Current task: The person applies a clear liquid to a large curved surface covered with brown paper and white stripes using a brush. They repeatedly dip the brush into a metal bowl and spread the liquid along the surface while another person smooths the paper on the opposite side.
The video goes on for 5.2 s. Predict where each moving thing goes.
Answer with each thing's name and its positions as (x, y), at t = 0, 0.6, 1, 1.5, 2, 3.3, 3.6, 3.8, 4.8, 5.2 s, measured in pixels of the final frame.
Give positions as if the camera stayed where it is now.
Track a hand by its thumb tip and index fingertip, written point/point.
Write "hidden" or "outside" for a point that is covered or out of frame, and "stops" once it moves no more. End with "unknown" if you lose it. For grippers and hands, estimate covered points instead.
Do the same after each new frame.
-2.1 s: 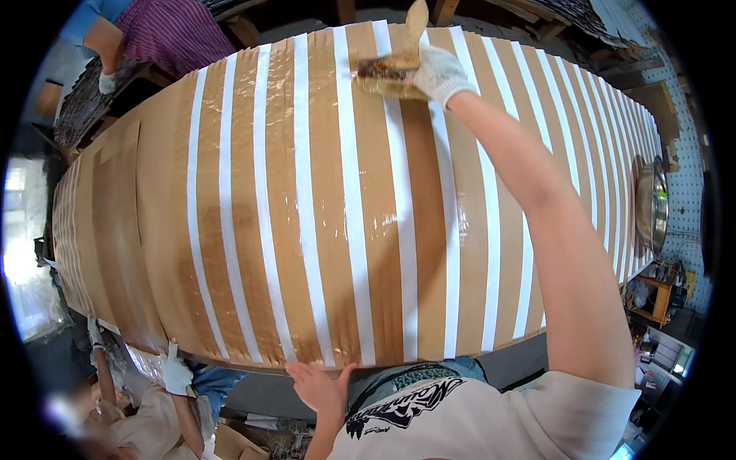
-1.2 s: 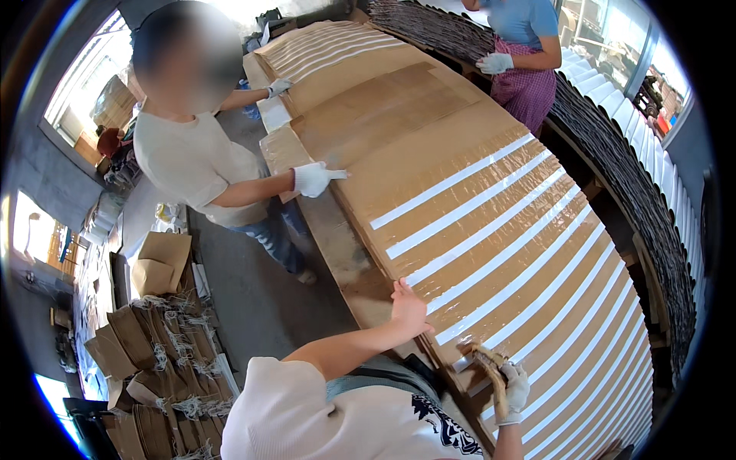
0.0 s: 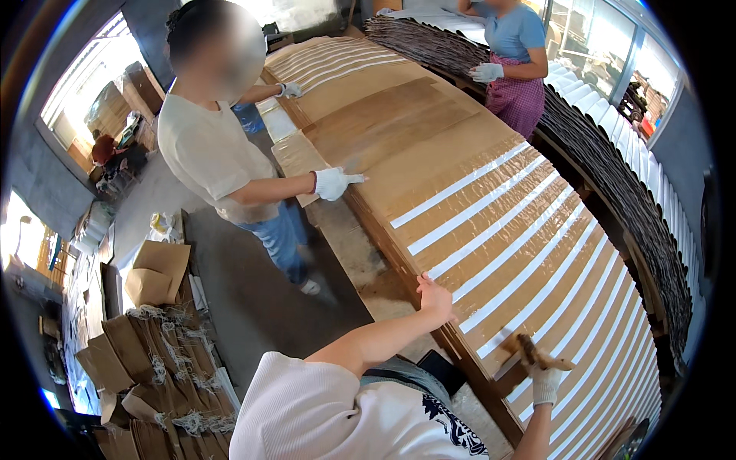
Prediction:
wide wooden-handled brush: (532, 354) (510, 366) (535, 338) (583, 256) (599, 206) (527, 149) (564, 192) (607, 266) (601, 305) (529, 203)
left hand: (452, 322)/(432, 288) (448, 322)/(428, 290) (443, 320)/(420, 286) (423, 331)/(402, 286) (438, 331)/(415, 287) (433, 338)/(412, 307) (428, 335)/(407, 292) (427, 333)/(402, 287) (433, 329)/(411, 284) (439, 332)/(416, 289)
right hand: (531, 363)/(535, 355) (518, 371)/(521, 365) (538, 354)/(549, 350) (586, 268)/(596, 267) (599, 218)/(607, 215) (540, 148)/(542, 152) (567, 184)/(566, 194) (611, 260)/(613, 267) (604, 297)/(608, 304) (531, 205)/(540, 210)

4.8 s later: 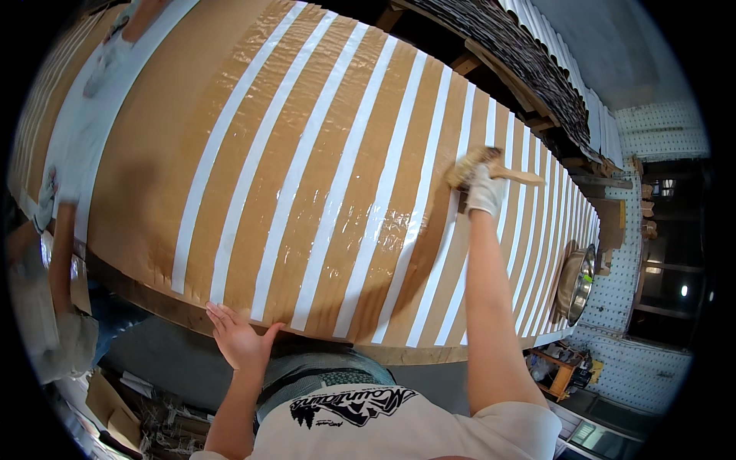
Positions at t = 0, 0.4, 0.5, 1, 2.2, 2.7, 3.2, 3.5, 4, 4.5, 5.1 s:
wide wooden-handled brush: (481, 168) (297, 95) (250, 105) (467, 230) (285, 230) (415, 305) (355, 275) (462, 304) (384, 344) (365, 335) (299, 314)
left hand: (279, 326)/(219, 305) (287, 327)/(227, 306) (286, 326)/(227, 306) (280, 316)/(220, 296) (216, 320)/(207, 296) (211, 322)/(207, 295) (203, 325)/(201, 296) (236, 332)/(230, 305) (284, 339)/(283, 314) (281, 339)/(278, 315) (253, 329)/(253, 304)
right hand: (481, 161)/(490, 163) (299, 98)/(323, 93) (259, 107)/(289, 96) (469, 224)/(478, 216) (280, 245)/(302, 229) (403, 304)/(419, 307) (351, 290)/(370, 282) (454, 309)/(464, 307) (397, 350)/(394, 335) (377, 342)/(372, 325) (319, 327)/(308, 315)

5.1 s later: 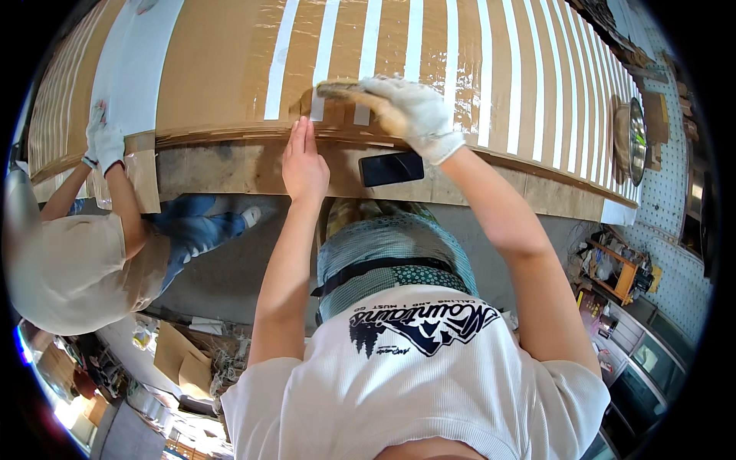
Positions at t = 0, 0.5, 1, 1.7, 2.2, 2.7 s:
wide wooden-handled brush: (354, 94) (412, 126) (523, 160) (555, 273) (618, 231) (636, 152)
left hand: (310, 157)/(306, 123) (306, 157)/(303, 123) (376, 158)/(379, 139) (520, 236)/(523, 231) (578, 215)/(579, 211) (565, 206)/(562, 197)
right hand: (378, 107)/(364, 93) (428, 132)/(421, 116) (529, 180)/(530, 177) (564, 282)/(559, 271) (625, 236)/(620, 230) (638, 152)/(636, 152)

